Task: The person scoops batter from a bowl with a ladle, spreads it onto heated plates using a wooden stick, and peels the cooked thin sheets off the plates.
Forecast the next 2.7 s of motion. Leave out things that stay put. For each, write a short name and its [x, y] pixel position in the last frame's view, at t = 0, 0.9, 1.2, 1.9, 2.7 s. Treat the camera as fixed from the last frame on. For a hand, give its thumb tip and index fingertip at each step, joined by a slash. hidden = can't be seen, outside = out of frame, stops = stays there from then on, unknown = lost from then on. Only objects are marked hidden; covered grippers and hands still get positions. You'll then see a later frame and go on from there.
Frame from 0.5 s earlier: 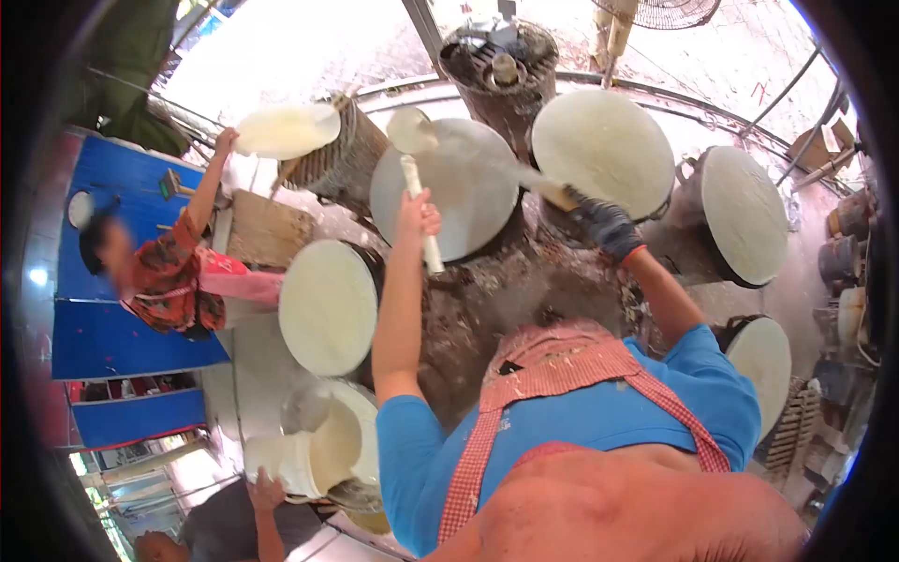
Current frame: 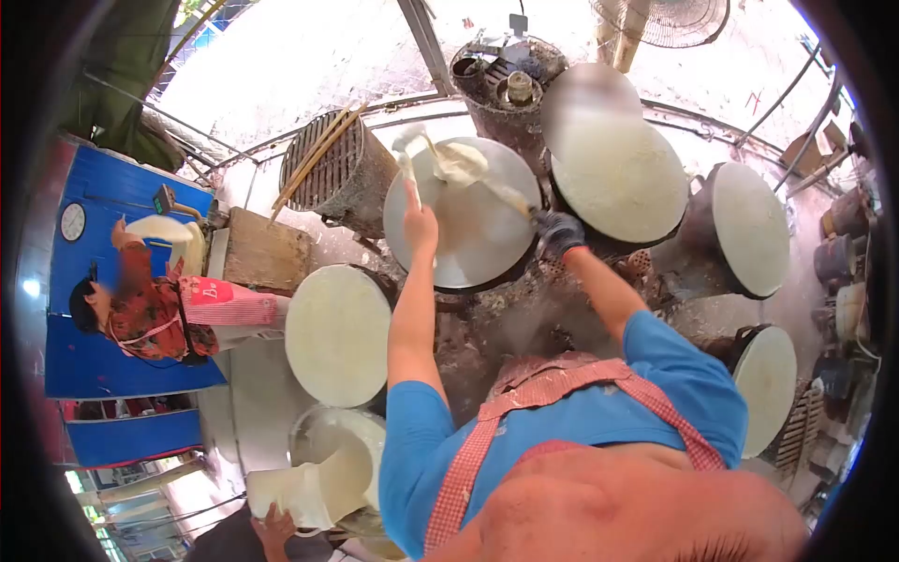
metal ladle with white handle: [412, 190] [407, 320] [411, 321] [436, 366] [447, 402]
wooden spreading stick: [506, 194] [471, 197] [469, 187] [467, 161] [427, 183]
left hand: [421, 210]/[402, 182] [421, 354]/[402, 329] [428, 353]/[405, 330] [469, 389]/[439, 376] [481, 416]/[454, 409]
right hand: [539, 218]/[537, 211] [509, 230]/[510, 229] [506, 206]/[507, 205] [518, 186]/[510, 181] [489, 178]/[496, 180]

